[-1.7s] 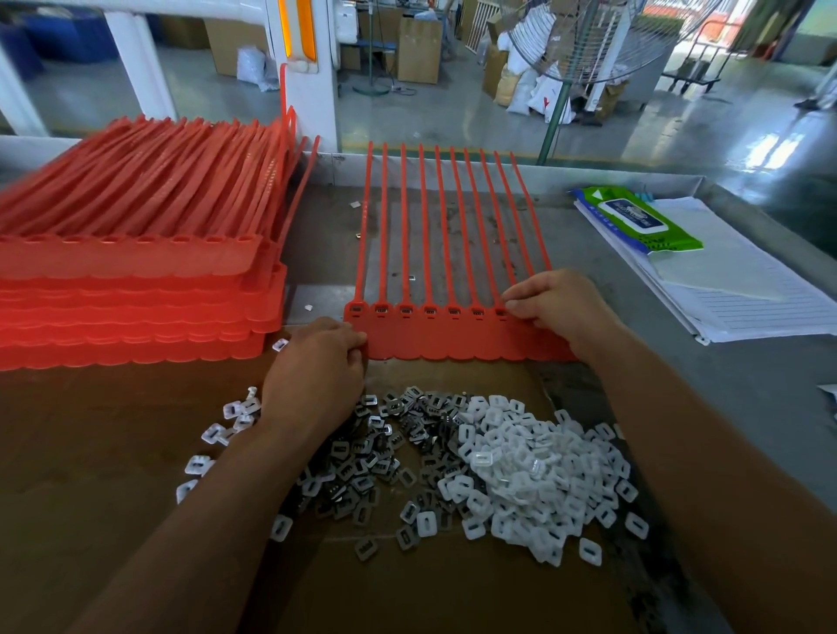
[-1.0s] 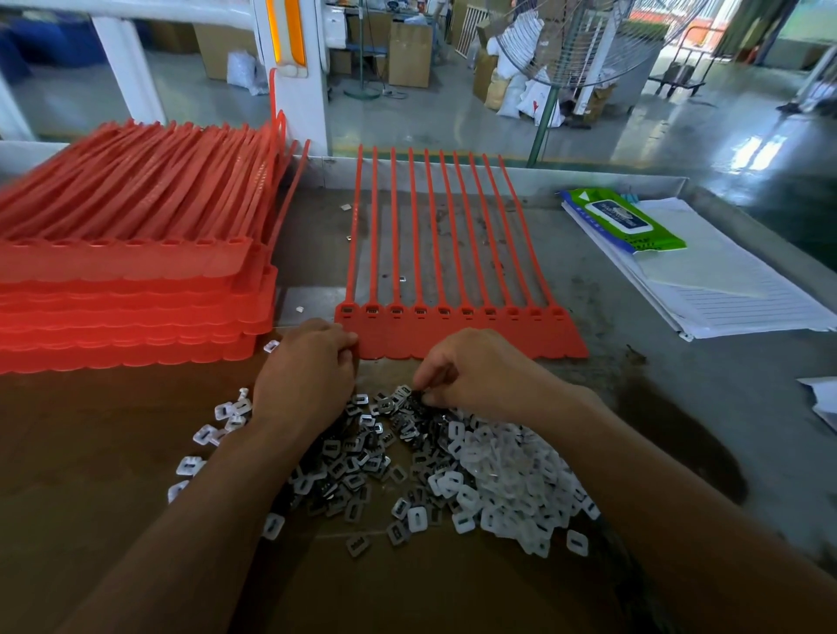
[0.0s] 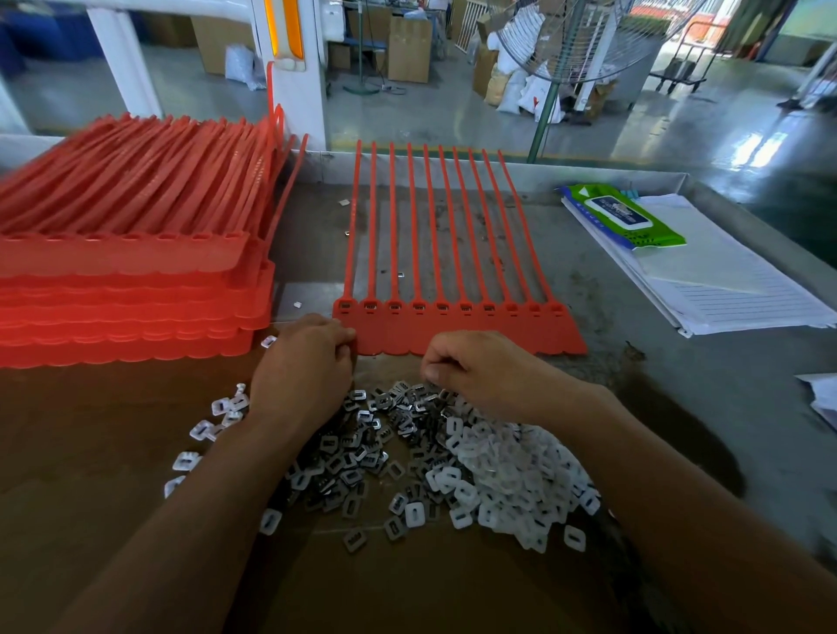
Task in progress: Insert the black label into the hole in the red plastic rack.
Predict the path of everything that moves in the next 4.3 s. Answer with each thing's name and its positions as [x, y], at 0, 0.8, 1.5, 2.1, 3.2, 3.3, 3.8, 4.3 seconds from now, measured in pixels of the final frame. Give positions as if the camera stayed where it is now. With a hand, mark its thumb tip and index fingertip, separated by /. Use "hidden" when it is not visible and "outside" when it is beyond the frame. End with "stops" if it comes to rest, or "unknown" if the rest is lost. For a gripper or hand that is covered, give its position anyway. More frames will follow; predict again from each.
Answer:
small black label: [426, 379] [443, 363] [526, 295] [509, 306] stops
right hand: [420, 365]/[423, 379] [441, 367]/[425, 361] [518, 297]/[518, 290] [507, 303]/[502, 306] [516, 302]/[506, 291] [506, 307]/[501, 292] [432, 390]/[421, 382] [428, 381]/[436, 381]

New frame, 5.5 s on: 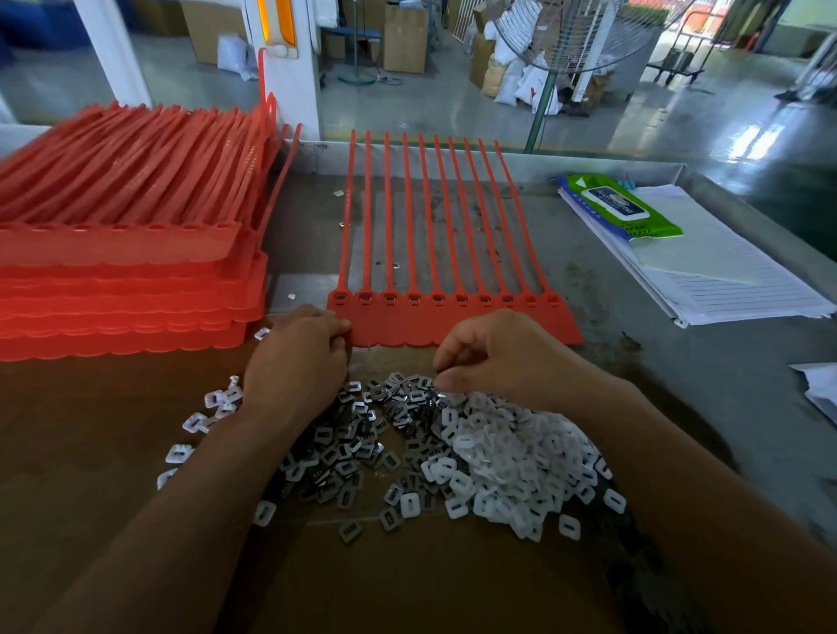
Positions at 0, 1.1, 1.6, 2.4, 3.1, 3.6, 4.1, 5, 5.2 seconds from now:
small black label: [437, 376] [537, 289] [529, 296] stops
small black label: hidden hidden hidden hidden hidden hidden [421, 378] [450, 346] [487, 327]
right hand: [425, 384]/[428, 372] [532, 286]/[533, 283] [529, 290]/[523, 295] [529, 290]/[524, 290] [536, 285]/[530, 278] [515, 304]/[507, 297] [420, 376]/[402, 367] [444, 340]/[444, 349] [482, 324]/[474, 323]

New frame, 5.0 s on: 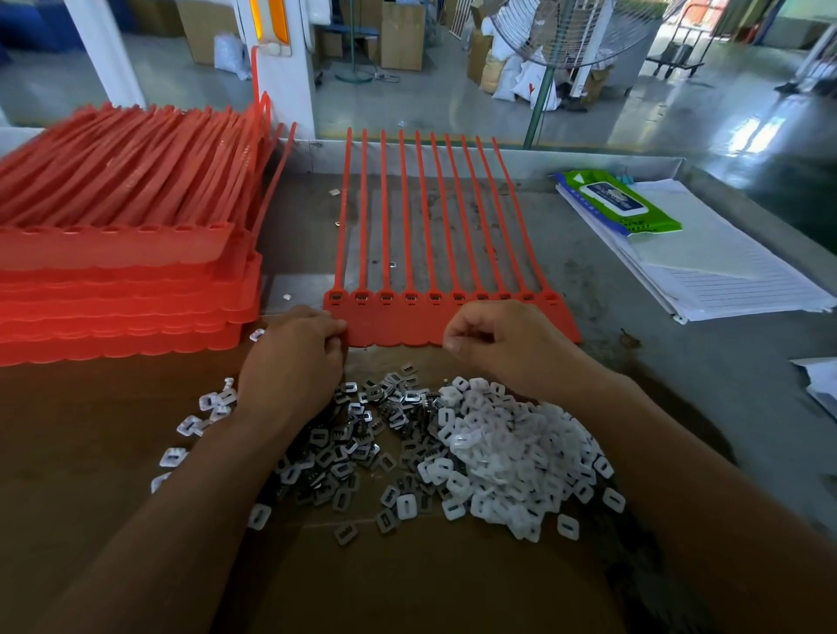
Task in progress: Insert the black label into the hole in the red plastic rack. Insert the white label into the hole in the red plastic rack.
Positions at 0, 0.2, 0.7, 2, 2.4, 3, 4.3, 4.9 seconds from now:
small black label: [446, 345] [483, 325] [561, 292] [547, 295] stops
small white label: hidden hidden hidden hidden hidden hidden [457, 382] [447, 357]
right hand: [440, 338]/[440, 348] [478, 322]/[471, 321] [564, 290]/[558, 282] [549, 300]/[544, 286] [544, 295]/[544, 286] [550, 298]/[549, 288] [454, 381]/[436, 372] [439, 357]/[442, 354]

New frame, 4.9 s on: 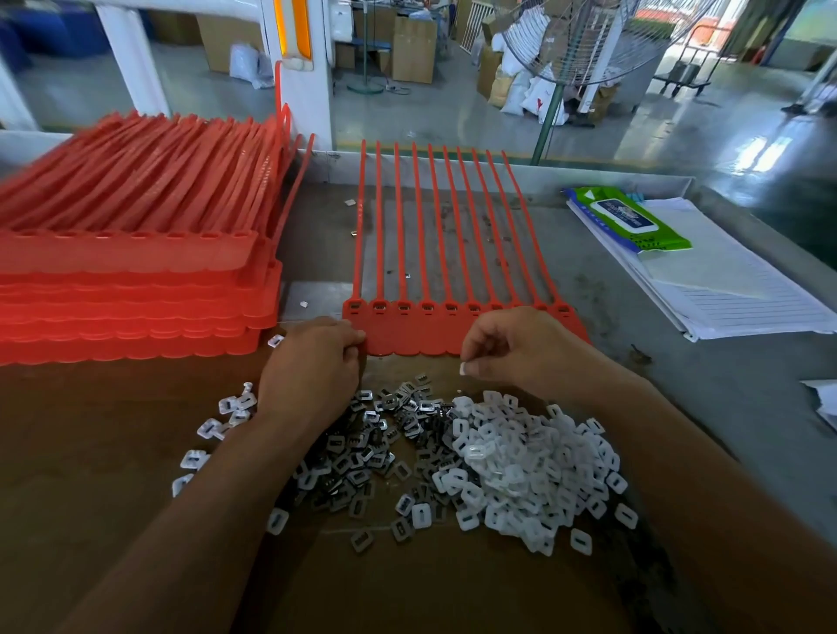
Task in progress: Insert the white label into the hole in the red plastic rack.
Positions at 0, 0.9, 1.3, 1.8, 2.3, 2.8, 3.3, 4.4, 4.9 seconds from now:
small white label: [463, 369] [361, 301] stops
small white label: hidden hidden hidden hidden hidden hidden hidden [503, 400] [501, 374]
left hand: [348, 340]/[362, 326] [359, 342]/[368, 339] [351, 345]/[369, 330] [352, 346]/[368, 339] [356, 345]/[367, 342] [353, 345]/[370, 332] [357, 345]/[370, 335] [351, 342]/[366, 327] [352, 341]/[367, 324]
right hand: [455, 369]/[459, 366] [358, 291]/[354, 295] [359, 293]/[357, 285] [363, 294]/[352, 296] [358, 292]/[354, 294] [362, 290]/[367, 289] [358, 293]/[362, 285] [493, 403]/[494, 393] [490, 365]/[493, 369]

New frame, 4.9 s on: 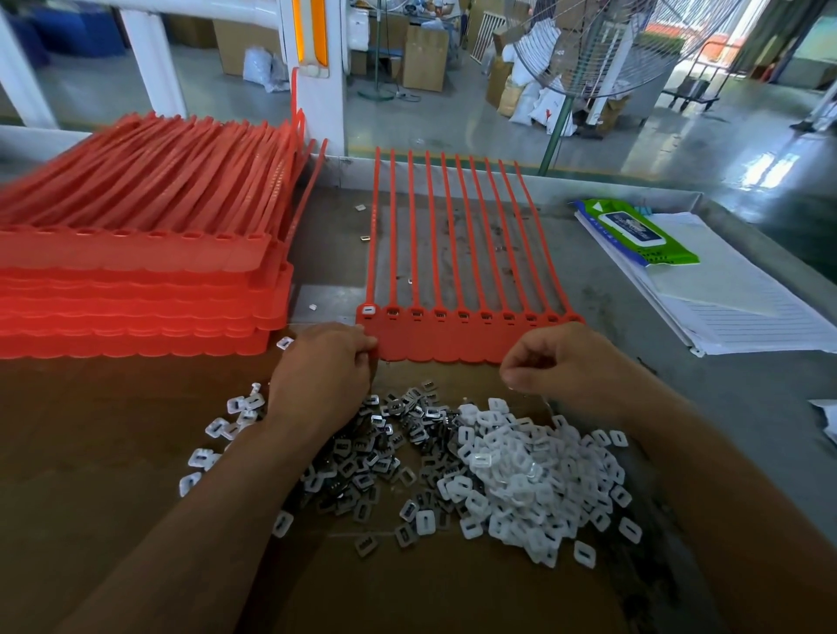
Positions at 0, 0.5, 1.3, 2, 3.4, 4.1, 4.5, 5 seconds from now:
small white label: [506, 383] [433, 312] [392, 309] stops
small white label: hidden hidden hidden hidden [498, 405] [484, 359] [441, 311] [417, 310]
left hand: [358, 345]/[374, 329] [358, 344]/[375, 333] [364, 347]/[375, 347] [366, 346]/[376, 337] [358, 345]/[374, 329] [359, 344]/[375, 328] [358, 347]/[375, 334] [365, 343]/[375, 335]
right hand: [495, 374]/[498, 378] [429, 306]/[420, 304] [392, 297]/[394, 303] [389, 299]/[396, 285] [490, 412]/[491, 400] [472, 362]/[487, 357] [431, 314]/[430, 309] [412, 305]/[408, 301]

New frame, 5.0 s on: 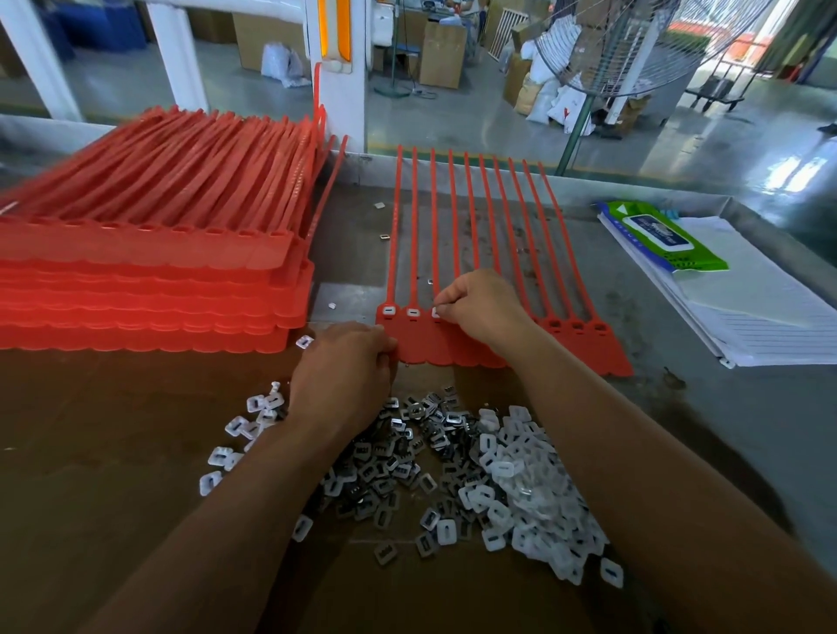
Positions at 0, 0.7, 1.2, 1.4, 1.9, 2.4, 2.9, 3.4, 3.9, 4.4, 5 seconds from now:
small white label: hidden hidden hidden hidden [511, 421] [516, 409] [493, 356] [463, 314] stops
right hand: [431, 306]/[428, 303] [436, 314]/[438, 297] [437, 306]/[439, 297] [449, 313]/[446, 305] [501, 420]/[497, 413] [508, 401]/[514, 405] [484, 355]/[481, 351] [460, 306]/[456, 307] [465, 303]/[457, 308] [456, 310]/[464, 300] [451, 312]/[464, 304]

